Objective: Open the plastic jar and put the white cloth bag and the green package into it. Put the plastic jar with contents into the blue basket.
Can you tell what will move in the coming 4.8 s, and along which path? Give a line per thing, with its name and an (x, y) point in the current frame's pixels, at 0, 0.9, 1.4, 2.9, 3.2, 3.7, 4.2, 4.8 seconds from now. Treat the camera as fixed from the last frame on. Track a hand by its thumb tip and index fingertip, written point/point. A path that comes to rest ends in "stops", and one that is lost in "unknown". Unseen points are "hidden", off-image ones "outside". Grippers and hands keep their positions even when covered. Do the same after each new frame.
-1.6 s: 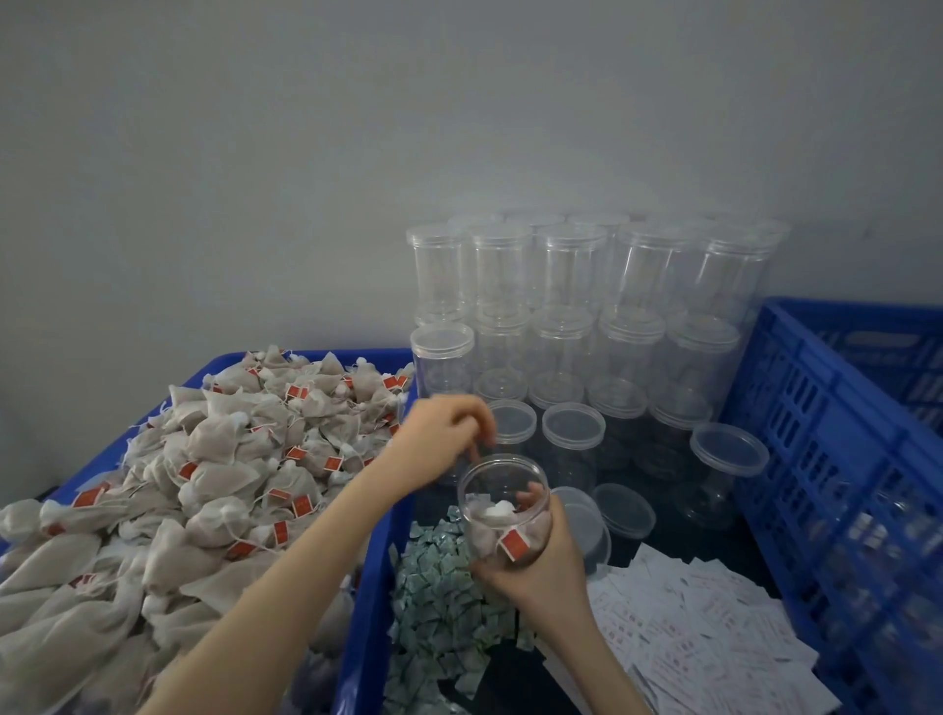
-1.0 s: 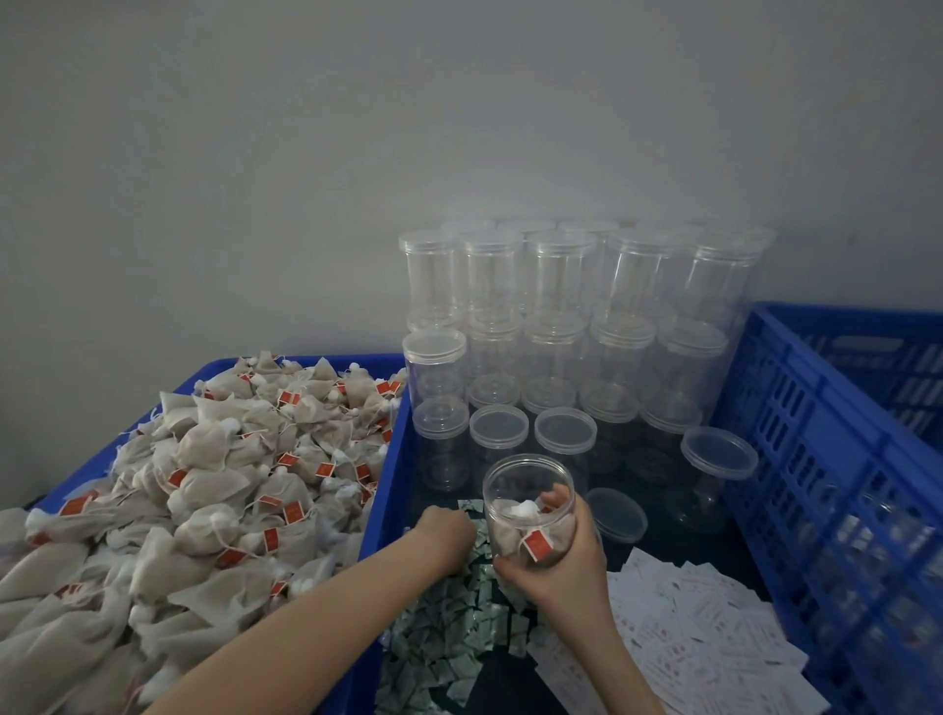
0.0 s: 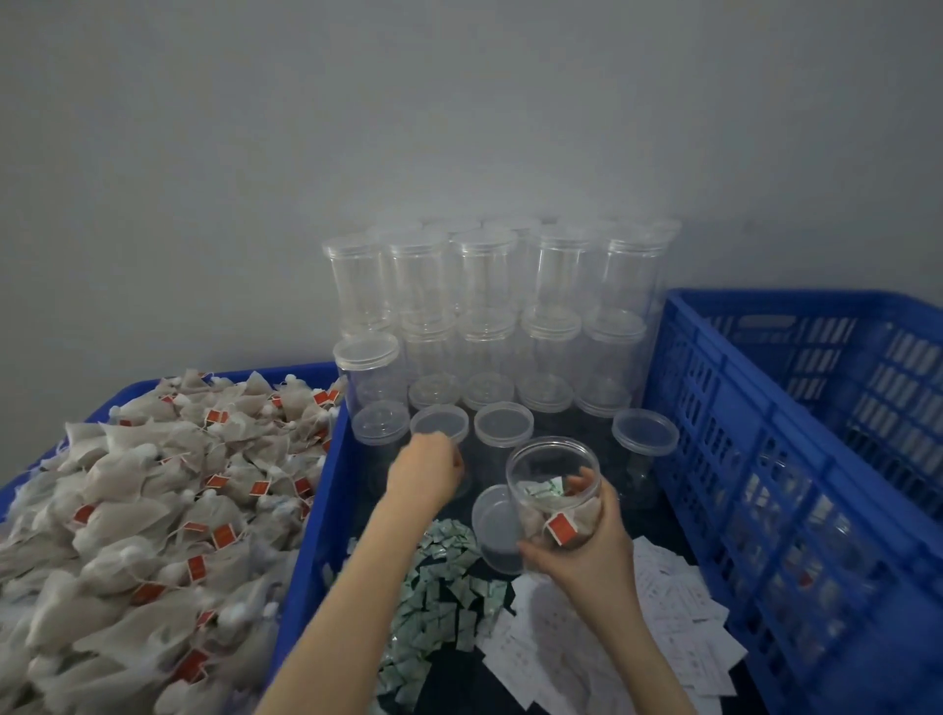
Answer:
clear plastic jar: (554, 498) (608, 490) (583, 503) (854, 302) (917, 460) (932, 533) (926, 552) hidden
small green packet: (548, 488) (600, 479) (573, 494) hidden hidden hidden hidden hidden
white paper slip: hidden (551, 577) (568, 446) hidden hidden hidden hidden hidden
left hand: (457, 462)/(459, 463) (560, 567)/(556, 565) (555, 434)/(556, 429) (548, 497)/(565, 485) (549, 528)/(566, 518) (547, 547)/(563, 538) (529, 551)/(545, 541) (475, 527)/(490, 519)
right hand: (509, 556)/(561, 474) (561, 538)/(620, 467) (541, 552)/(590, 482) (839, 236)/(901, 217) (862, 413)/outside (870, 542)/(880, 505) (849, 509)/(852, 471) (521, 429)/(526, 395)

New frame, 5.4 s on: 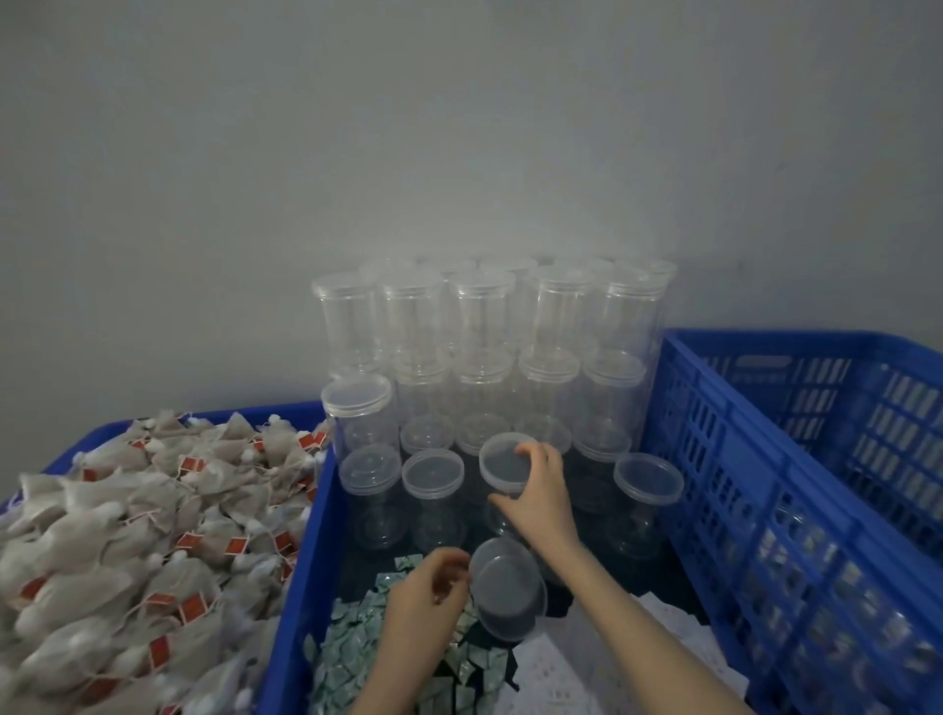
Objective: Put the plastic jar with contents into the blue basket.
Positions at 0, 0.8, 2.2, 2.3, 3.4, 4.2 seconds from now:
clear plastic jar: (508, 489) (514, 582) (539, 593) (526, 593) (567, 565) (567, 565)
translucent plastic lid: (508, 460) (517, 538) (547, 568) (543, 556) (568, 517) (570, 528)
left hand: (467, 578)/(473, 557) (543, 577)/(535, 480) (549, 633)/(583, 510) (566, 594)/(560, 510) (605, 525)/(544, 496) (625, 550)/(593, 449)
right hand: (487, 496)/(516, 450) (471, 597)/(507, 511) (502, 637)/(529, 539) (500, 633)/(530, 538) (512, 598)/(577, 518) (527, 589)/(582, 507)

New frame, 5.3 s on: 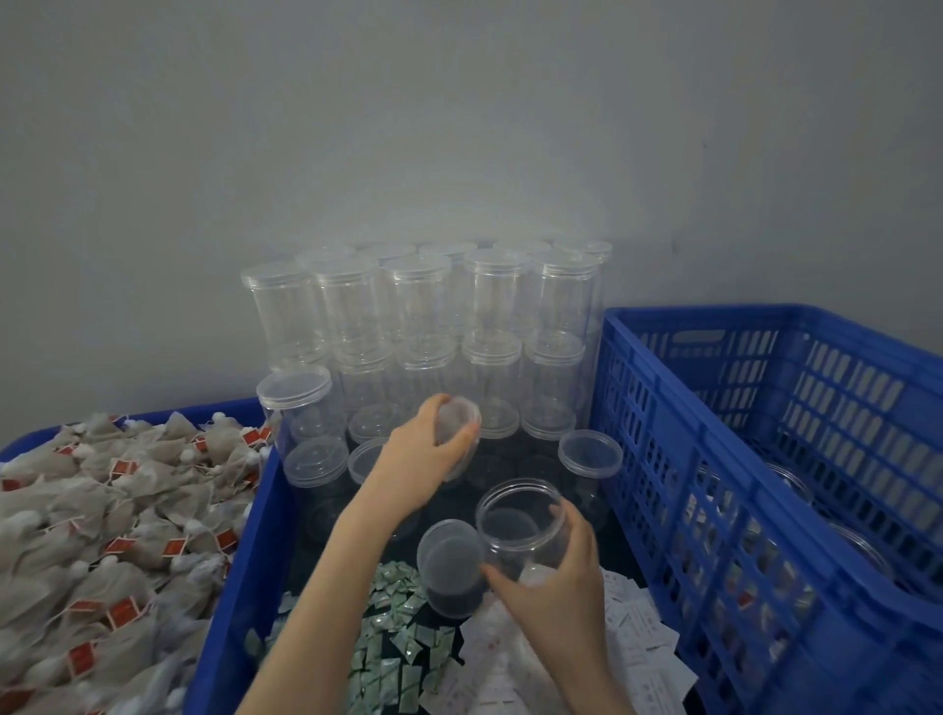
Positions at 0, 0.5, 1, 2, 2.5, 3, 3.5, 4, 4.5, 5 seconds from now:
clear plastic jar: (522, 537) (564, 546) (450, 535) (242, 578) (250, 580) (247, 580) (256, 578) (261, 582) (269, 575) (275, 577)
translucent plastic lid: (457, 432) hidden hidden (480, 545) stops
white cloth bag: hidden hidden hidden hidden (170, 509) (249, 570) (257, 615) (263, 617) hidden hidden
white cloth bag: hidden hidden hidden hidden hidden hidden hidden (202, 468) (274, 596) (278, 600)
left hand: (485, 426)/(455, 398) (537, 530)/(517, 499) (406, 482)/(398, 483) (123, 611)/(127, 584) (148, 492)/(162, 498) (246, 529)/(277, 514) (108, 555)/(111, 551) (177, 450)/(182, 451) (237, 512)/(251, 503) (207, 572)/(217, 555)
right hand: (475, 574)/(545, 495) (510, 584)/(582, 509) (398, 587)/(471, 482) (181, 640)/(256, 513) (190, 647)/(263, 520) (193, 645)/(261, 521) (206, 642)/(269, 522) (214, 648)/(271, 532) (214, 644)/(286, 516) (224, 648)/(294, 519)

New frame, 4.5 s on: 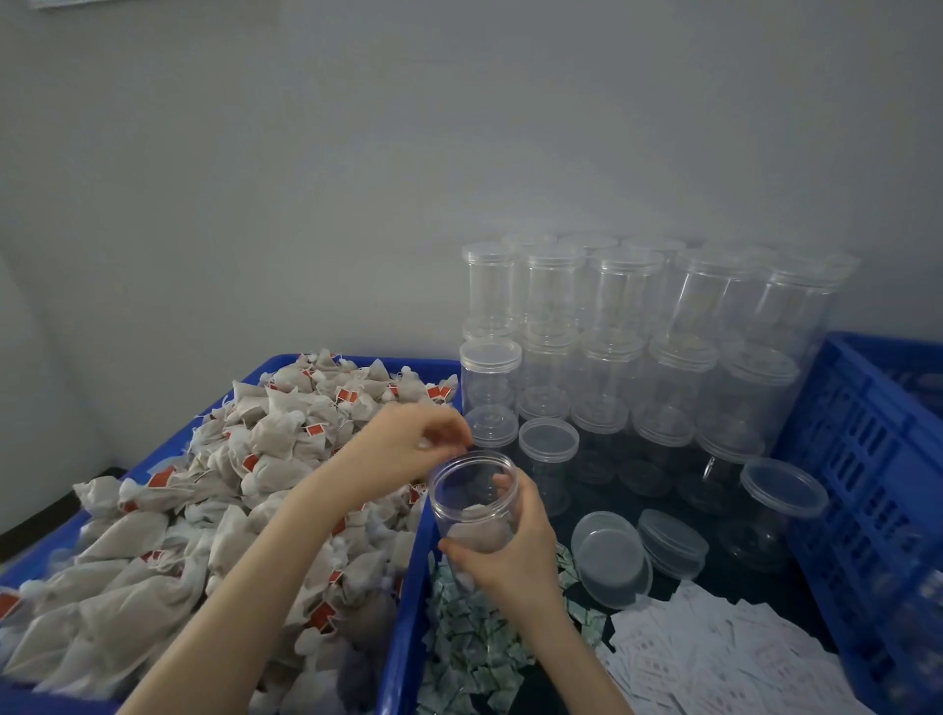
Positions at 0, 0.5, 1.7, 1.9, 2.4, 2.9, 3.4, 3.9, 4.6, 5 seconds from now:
clear plastic jar: (476, 509) (482, 512) (478, 525) (482, 520) (490, 518) (480, 524) (490, 521) (489, 520) (490, 524) (514, 534)
white cloth bag: hidden hidden (491, 485) (486, 536) (495, 536) (486, 541) hidden hidden hidden hidden
white cloth bag: hidden hidden hidden hidden hidden (464, 438) (483, 531) (482, 530) (478, 530) hidden
white cloth bag: hidden hidden hidden hidden hidden hidden hidden hidden (500, 475) (519, 527)
left hand: (457, 450)/(473, 444) (400, 494)/(405, 483) (480, 471)/(487, 471) (468, 455)/(484, 459) (406, 532)/(409, 532) (450, 421)/(472, 409) (425, 462)/(436, 456) (412, 486)/(413, 486) (489, 456)/(499, 446) (516, 516)/(510, 545)
right hand: (435, 550)/(490, 464) (444, 556)/(497, 468) (440, 558)/(494, 474) (441, 560)/(497, 475) (451, 559)/(507, 477) (440, 565)/(491, 481) (446, 563)/(507, 480) (446, 566)/(506, 481) (448, 556)/(503, 478) (463, 572)/(524, 484)

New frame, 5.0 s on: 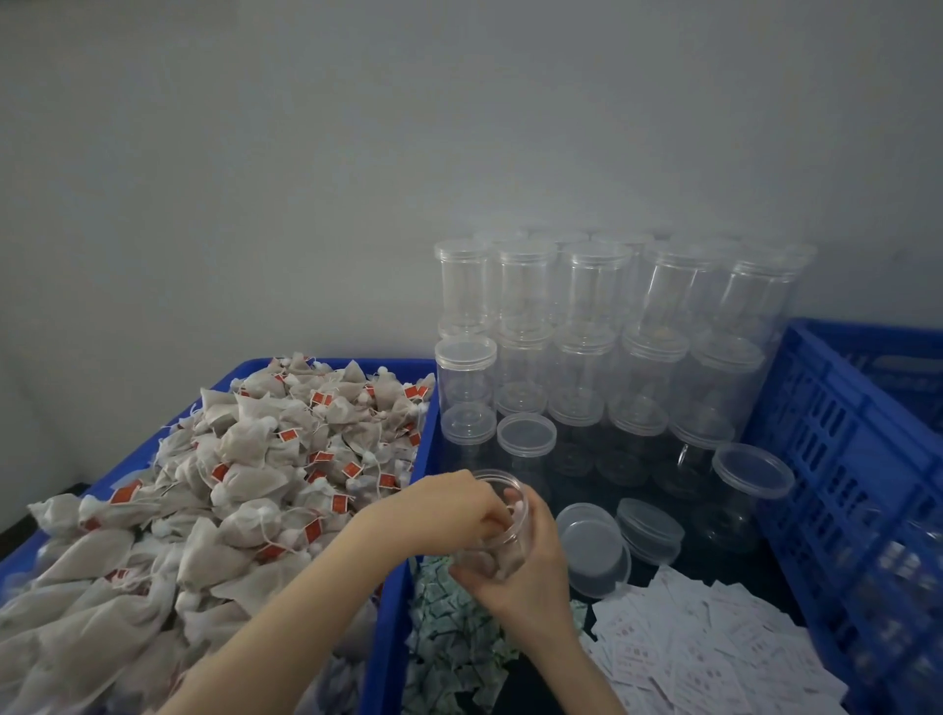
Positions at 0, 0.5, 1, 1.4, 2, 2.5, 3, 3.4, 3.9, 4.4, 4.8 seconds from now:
clear plastic jar: (494, 531) (607, 538) (636, 550) (636, 555) (733, 552) (785, 549) (801, 552) (798, 553) (802, 552) (755, 553) (756, 549)
white cloth bag: (498, 523) (602, 535) (621, 547) (622, 554) (699, 552) (740, 552) (754, 556) (753, 559) (757, 557) (719, 558) hidden
white paper slip: hidden hidden hidden hidden hidden hidden hidden hidden hidden (708, 489) (713, 536)
left hand: (494, 513)/(490, 542) (504, 537)/(504, 523) (502, 553)/(498, 544) (593, 456)/(581, 442) (610, 458)/(613, 457) (675, 615)/(678, 596) (675, 619)/(663, 618) (686, 617)/(672, 621) (689, 594)/(679, 614) (695, 461)/(704, 454) (710, 494)/(722, 484)
right hand: (442, 572)/(502, 480) (549, 568)/(613, 493) (568, 579)/(635, 501) (566, 584)/(632, 505) (635, 581)/(717, 505) (677, 579)/(757, 505) (685, 576)/(772, 504) (684, 578)/(771, 508) (688, 577)/(773, 506) (657, 586)/(730, 503) (660, 584)/(719, 501)

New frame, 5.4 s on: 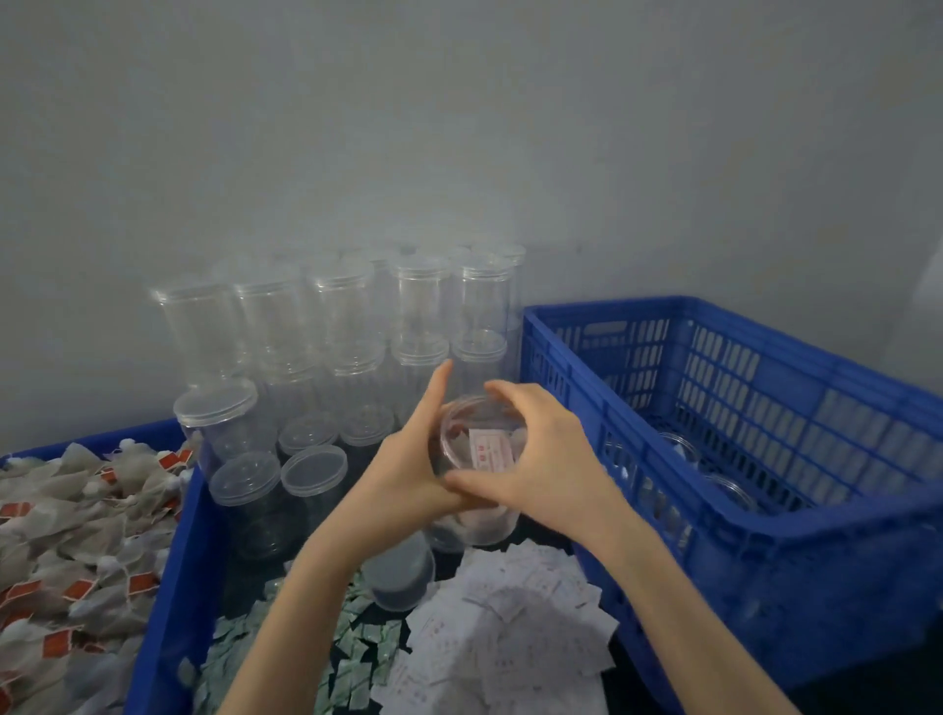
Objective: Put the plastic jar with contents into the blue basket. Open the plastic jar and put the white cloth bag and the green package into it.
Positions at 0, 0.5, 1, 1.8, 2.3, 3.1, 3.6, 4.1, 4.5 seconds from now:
clear plastic jar: (480, 464) (719, 320) (742, 398) (731, 478) (719, 472) stops
white paper slip: (491, 450) (711, 325) hidden hidden hidden hidden hidden hidden hidden
clear plastic jar: (518, 458) (518, 458) (518, 458) (518, 458) (518, 458) (508, 471) (397, 506) (395, 536) (401, 518)
left hand: (509, 497)/(448, 352) (560, 474)/(580, 433) (531, 539)/(550, 514) (517, 562)/(536, 530) (441, 559)/(461, 533) (405, 597)/(420, 568) (434, 504)/(376, 422) (413, 560)/(412, 461) (439, 488)/(368, 443)
right hand: (437, 484)/(479, 376) (663, 284)/(698, 251) (709, 373)/(759, 348) (696, 462)/(708, 428) (649, 335)/(655, 311) (485, 465)/(519, 428) (378, 536)/(390, 469) (373, 604)/(420, 444) (362, 545)/(383, 499)

